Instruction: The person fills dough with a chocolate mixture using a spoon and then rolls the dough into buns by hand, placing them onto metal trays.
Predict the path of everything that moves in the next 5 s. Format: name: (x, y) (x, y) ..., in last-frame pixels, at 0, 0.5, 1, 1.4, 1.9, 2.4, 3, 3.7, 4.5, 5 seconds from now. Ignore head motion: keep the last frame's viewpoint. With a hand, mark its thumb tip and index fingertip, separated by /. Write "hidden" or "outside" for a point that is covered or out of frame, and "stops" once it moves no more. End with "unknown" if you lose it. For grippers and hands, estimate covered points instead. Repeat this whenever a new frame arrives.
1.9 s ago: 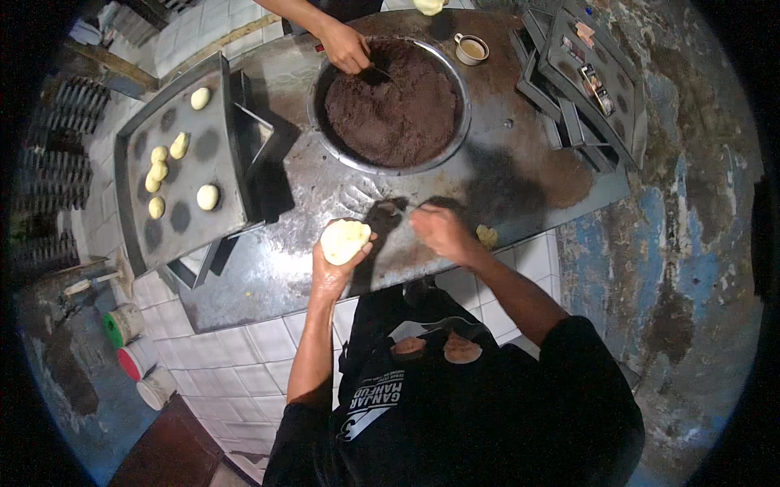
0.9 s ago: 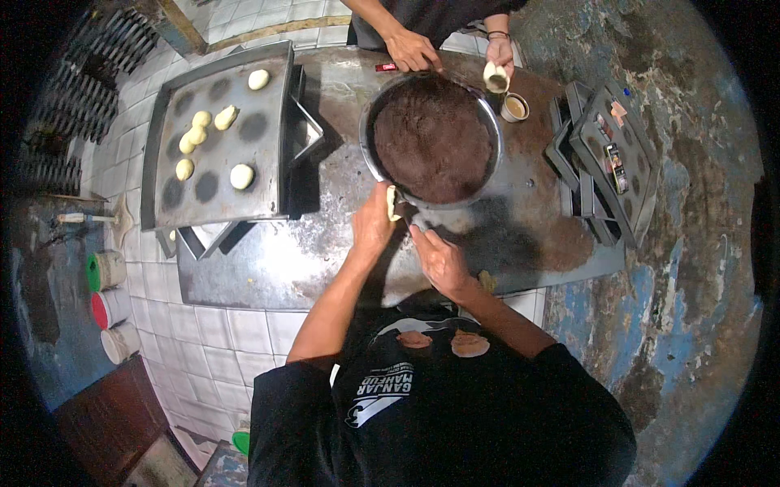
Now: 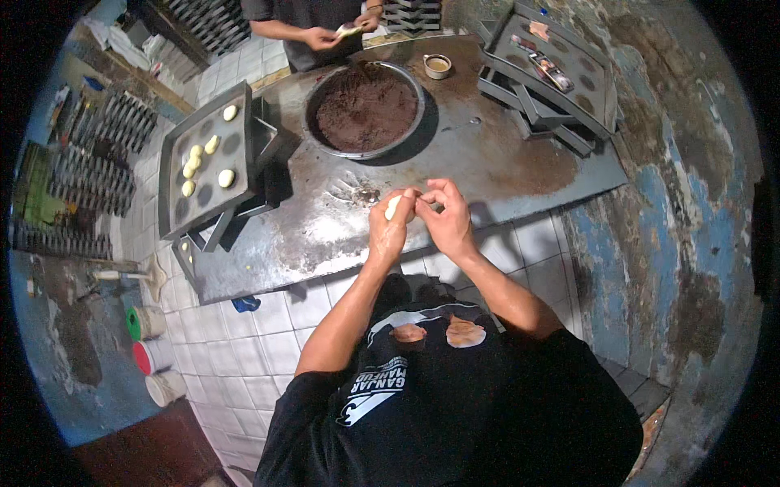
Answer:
pale yellow dough piece: (394, 207) (398, 256) (461, 225) (447, 208) (371, 221) (284, 238) (213, 218) (202, 194) stops
pale yellow dough piece: (188, 187) (188, 187) (188, 187) (188, 187) (188, 187) (188, 187) (188, 187) (188, 187) (207, 227) (335, 243)
left hand: (412, 193)/(414, 193) (417, 250)/(411, 250) (468, 207)/(473, 218) (463, 207)/(445, 166) (367, 219)/(402, 202) (258, 236)/(282, 212) (194, 223)/(193, 213) (190, 281)/(190, 275) (188, 233)/(199, 223) (297, 224)/(319, 215)
right hand: (422, 203)/(430, 177) (426, 236)/(432, 210) (482, 235)/(496, 225) (472, 206)/(480, 179) (360, 249)/(373, 244) (249, 250)/(252, 240) (185, 215)/(192, 216) (189, 167)/(204, 169) (201, 235)/(200, 222) (334, 240)/(333, 230)

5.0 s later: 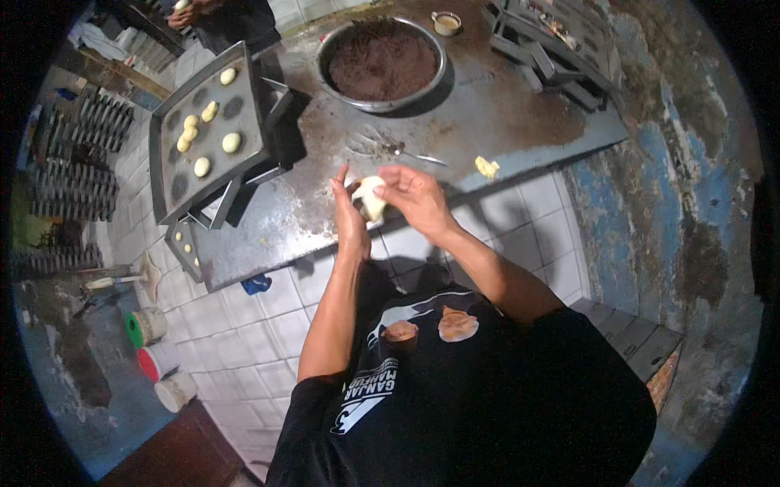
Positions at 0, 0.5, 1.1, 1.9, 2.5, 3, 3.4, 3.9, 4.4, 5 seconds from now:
metal spoon: (417, 155) (402, 154) (405, 107) (396, 139) (405, 144) stops
pale yellow dough piece: (372, 197) (353, 180) (324, 115) (337, 129) (398, 142) (415, 195) (338, 219) (196, 220) (178, 198) (174, 191)
left hand: (330, 179)/(348, 170) (377, 187)/(358, 163) (343, 124)/(330, 110) (350, 139)/(339, 122) (424, 145)/(411, 136) (439, 191)/(428, 174) (361, 206)/(333, 172) (184, 212)/(196, 193) (171, 264)/(164, 259) (209, 147)/(200, 132)
right hand: (379, 191)/(375, 180) (421, 166)/(418, 158) (411, 108)/(417, 109) (409, 149)/(403, 137) (433, 140)/(419, 118) (426, 190)/(413, 173) (352, 210)/(330, 193) (193, 208)/(193, 217) (184, 201)/(179, 190) (196, 103)/(199, 101)

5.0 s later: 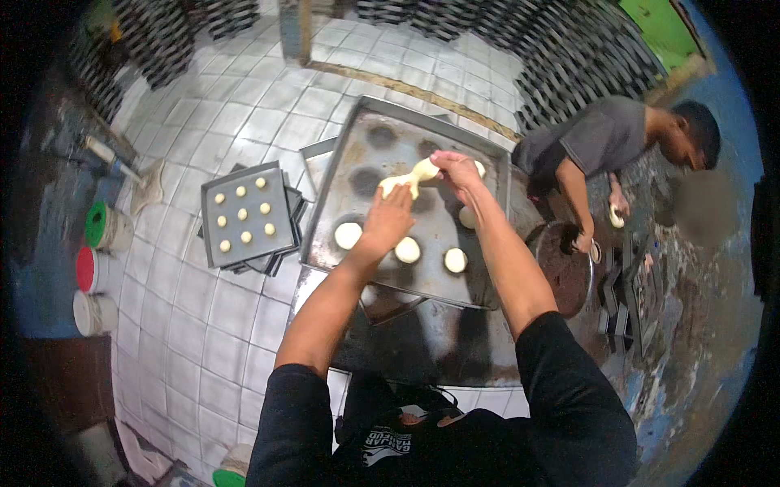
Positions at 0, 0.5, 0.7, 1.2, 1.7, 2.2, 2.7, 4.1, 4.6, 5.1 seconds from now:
metal spoon: (535, 342) (535, 342) (535, 342) (535, 342) (546, 306) (537, 300) (529, 338) (520, 337) stops
pale yellow dough piece: (425, 169) (520, 336) (527, 370) (493, 377) (511, 313) (515, 299) (512, 317) (510, 422) (464, 351) (406, 293)
left hand: (411, 220)/(409, 190) (527, 327)/(520, 330) (531, 358)/(526, 363) (502, 384)/(502, 370) (522, 324)/(520, 305) (527, 306)/(523, 290) (517, 329)/(521, 311) (539, 426)/(537, 402) (481, 348)/(482, 322) (405, 275)/(406, 255)
right hand: (431, 157)/(431, 155) (516, 347)/(516, 335) (528, 380)/(525, 371) (518, 365)/(518, 360) (556, 326)/(555, 321) (555, 310)/(548, 307) (540, 348)/(545, 337) (530, 430)/(536, 416) (485, 345)/(460, 346) (409, 272)/(391, 277)

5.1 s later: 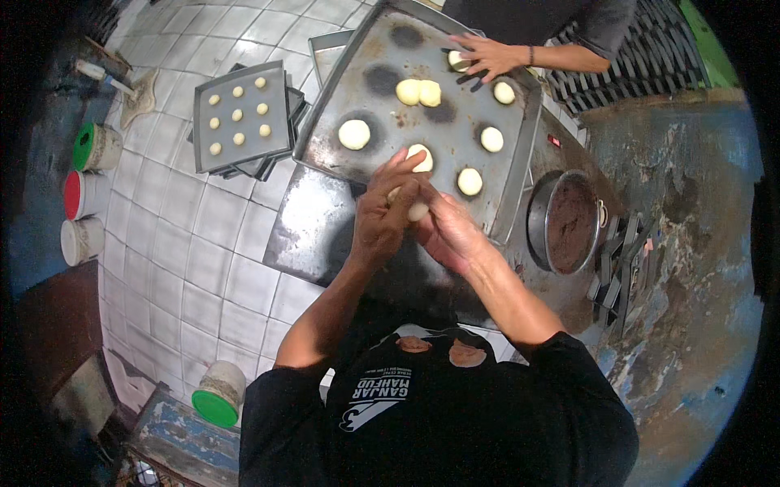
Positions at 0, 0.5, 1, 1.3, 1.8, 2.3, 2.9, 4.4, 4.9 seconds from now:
metal spoon: (516, 278) (516, 278) (516, 278) (516, 278) (516, 278) (516, 278) (543, 231) (542, 243) (530, 261)
pale yellow dough piece: (412, 207) (392, 134) (375, 74) stops
pale yellow dough piece: (409, 91) (409, 91) (407, 91) (432, 136) (515, 326) (497, 322) (525, 246) (548, 229) (536, 294)
left hand: (418, 185)/(419, 162) (290, 205)/(274, 178) (319, 185)/(311, 155) (397, 192)/(397, 173) (514, 292)/(509, 301) (488, 331)/(493, 320) (525, 259)/(526, 242) (547, 234)/(546, 219) (529, 303)/(535, 278)
right hand: (421, 182)/(397, 185) (354, 76)/(368, 57) (407, 80)/(402, 68) (434, 144)/(445, 122) (505, 323)/(501, 308) (513, 296)/(512, 292) (547, 246)/(544, 247) (547, 264)/(551, 252) (541, 301)/(545, 285)

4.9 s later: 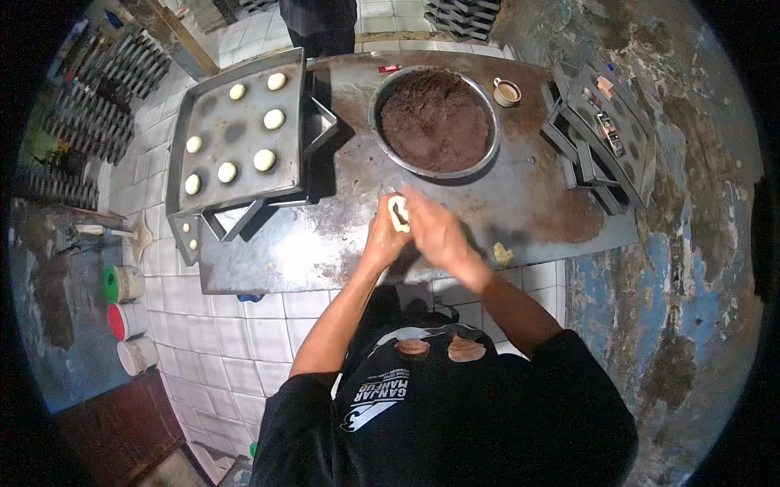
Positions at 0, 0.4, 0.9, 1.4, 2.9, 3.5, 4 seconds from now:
metal spoon: (407, 187) (412, 206) stops
pale yellow dough piece: (399, 213) (412, 260) (388, 294) (311, 312) (235, 122) (231, 131) (231, 131)
left hand: (415, 229)/(400, 199) (436, 251)/(439, 245) (412, 292)/(408, 278) (307, 286)/(337, 263) (183, 239)/(187, 226) (151, 215)/(154, 211) (194, 182)/(199, 192)
right hand: (414, 218)/(408, 198) (434, 265)/(447, 237) (416, 291)/(433, 247) (319, 313)/(322, 291) (229, 126)/(238, 108) (225, 115)/(235, 97) (223, 199)/(216, 201)

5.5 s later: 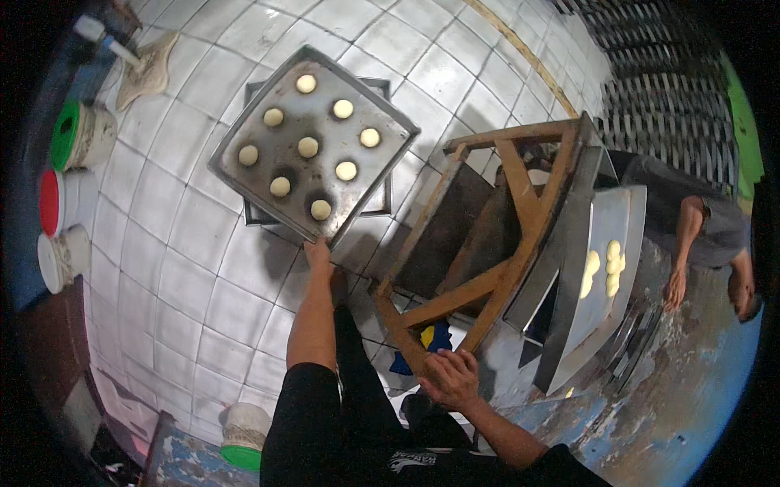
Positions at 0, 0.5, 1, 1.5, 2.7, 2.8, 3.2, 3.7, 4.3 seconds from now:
metal spoon: (578, 365) (578, 365) (578, 365) (578, 365) (606, 367) (613, 367) (597, 352) (603, 372) hidden
pale yellow dough piece: (273, 117) (286, 127) (286, 127) (286, 127) hidden hidden hidden hidden hidden
pale yellow dough piece: hidden (640, 314) (608, 291) (583, 440) (606, 419) (612, 412) (625, 376) (615, 370) (607, 406)
stained square metal baking tray: (311, 146) (373, 215) stops
left hand: (322, 232)/(310, 233) (289, 293)/(282, 279) (533, 416)/(529, 401) (577, 413)/(568, 412) (577, 410)/(584, 396) (584, 402)/(592, 387) (596, 371)/(600, 358) (596, 357)/(602, 348) (593, 399)/(595, 386)
right hand: (422, 379)/(431, 362) (506, 416)/(491, 411) (600, 275)/(598, 271) (562, 421)/(561, 412) (597, 376)/(596, 374) (607, 373)/(605, 372) (596, 356)/(593, 354) (594, 381)/(599, 374) (602, 402)/(609, 393)

